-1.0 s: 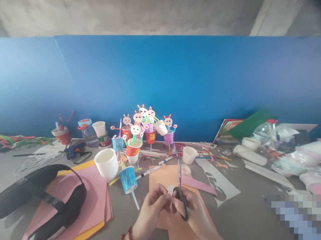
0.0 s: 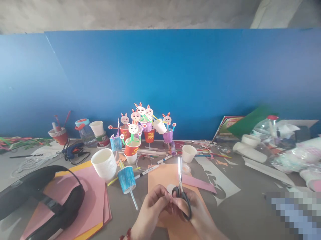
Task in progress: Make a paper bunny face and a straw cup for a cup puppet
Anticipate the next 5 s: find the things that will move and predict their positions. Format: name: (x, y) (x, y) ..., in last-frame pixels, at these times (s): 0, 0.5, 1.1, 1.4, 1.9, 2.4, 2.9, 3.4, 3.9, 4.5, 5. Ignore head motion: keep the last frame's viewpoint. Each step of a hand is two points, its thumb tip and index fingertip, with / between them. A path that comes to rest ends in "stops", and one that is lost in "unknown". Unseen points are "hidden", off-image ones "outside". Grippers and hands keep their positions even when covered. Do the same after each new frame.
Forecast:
left hand: (171, 193)/(169, 201) (170, 193)/(168, 201) (170, 193)/(169, 202) (171, 193)/(169, 202) (170, 194)/(169, 202) (170, 194)/(169, 202) (171, 194)/(169, 202) (172, 194)/(169, 203) (167, 191)/(170, 204) (170, 203)/(178, 204) (171, 196)/(171, 204)
right hand: (169, 196)/(175, 204) (170, 198)/(175, 206) (170, 197)/(174, 205) (169, 197)/(175, 205) (170, 197)/(175, 205) (169, 196)/(175, 205) (170, 197)/(175, 206) (170, 199)/(175, 206) (170, 198)/(174, 206) (176, 202)/(178, 207) (175, 200)/(180, 212)

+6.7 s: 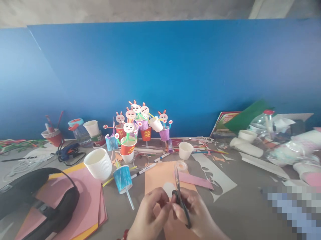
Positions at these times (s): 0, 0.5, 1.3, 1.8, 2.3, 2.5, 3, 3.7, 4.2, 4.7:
black-handled scissors: (180, 194) (168, 196) (156, 201) (157, 202) (157, 202) (158, 202) (161, 202) (164, 197) (203, 187) (205, 201)
small pink paper piece: (170, 203) (158, 192) (154, 188) (154, 188) (155, 188) (155, 187) (154, 189) (154, 188) (162, 194) hidden
left hand: (170, 201)/(166, 211) (157, 187)/(158, 196) (152, 184)/(154, 193) (153, 184)/(154, 193) (153, 183)/(154, 193) (153, 184)/(154, 193) (153, 184)/(154, 194) (153, 184)/(155, 193) (159, 194)/(160, 199) (159, 202)/(165, 204)
right hand: (171, 207)/(175, 208) (166, 212)/(173, 215) (158, 223)/(169, 224) (160, 223)/(170, 225) (162, 223)/(171, 224) (163, 224)/(173, 225) (167, 221)/(177, 223) (168, 205)/(174, 211) (203, 191)/(209, 196) (219, 208)/(219, 208)

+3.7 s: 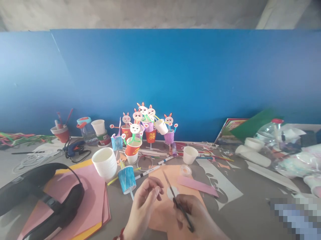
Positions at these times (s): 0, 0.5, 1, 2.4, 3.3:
black-handled scissors: (175, 199) (207, 189) (207, 199) (228, 211) (228, 211)
small pink paper piece: (159, 191) (165, 197) hidden hidden hidden
left hand: (159, 186)/(160, 195) (163, 197)/(164, 203) (163, 205)/(169, 208) (162, 202)/(168, 203) (170, 199)/(166, 203)
right hand: (172, 209)/(178, 216) (208, 197)/(214, 203) (224, 217)/(224, 216) (197, 196)/(190, 197) (178, 202)/(174, 200)

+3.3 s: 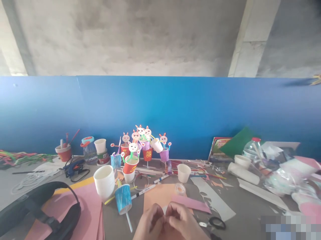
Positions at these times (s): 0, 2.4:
left hand: (164, 218)/(160, 223) (162, 211)/(160, 223)
right hand: (171, 222)/(168, 220) (167, 218)/(163, 224)

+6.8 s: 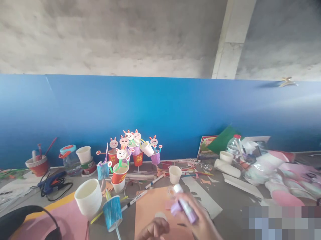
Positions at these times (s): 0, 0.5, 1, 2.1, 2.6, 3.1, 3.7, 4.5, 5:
purple glue stick: (186, 205) (193, 188) (177, 228) (172, 224) (175, 237) (175, 238) (174, 238) (179, 235) (177, 228)
purple glue stick cap: (175, 209) (186, 191) stops
right hand: (178, 211)/(173, 199) (188, 192)/(186, 180) (170, 232)/(165, 218) (164, 226)/(162, 214) (168, 234)/(165, 222) unknown

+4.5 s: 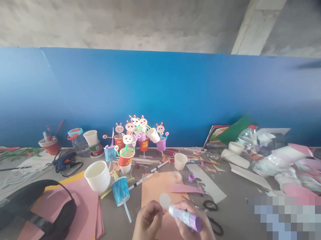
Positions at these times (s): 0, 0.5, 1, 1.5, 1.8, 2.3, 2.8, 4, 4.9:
purple glue stick: (185, 217) (184, 211) (180, 209) (177, 213) (172, 213) (179, 207) stops
left hand: (166, 210)/(162, 221) (164, 208)/(160, 216) (163, 209)/(160, 216) (163, 209)/(159, 220) (163, 207)/(161, 219) (162, 210)/(164, 217) (166, 208)/(161, 218) (165, 207)/(162, 214) (164, 209)/(163, 215)
right hand: (175, 213)/(174, 216) (176, 213)/(172, 198) (174, 209)/(170, 196) (171, 213)/(167, 200) (171, 215)/(164, 199) (172, 206)/(172, 193) (171, 206)/(172, 192) (172, 206)/(170, 192) (173, 209)/(167, 195)

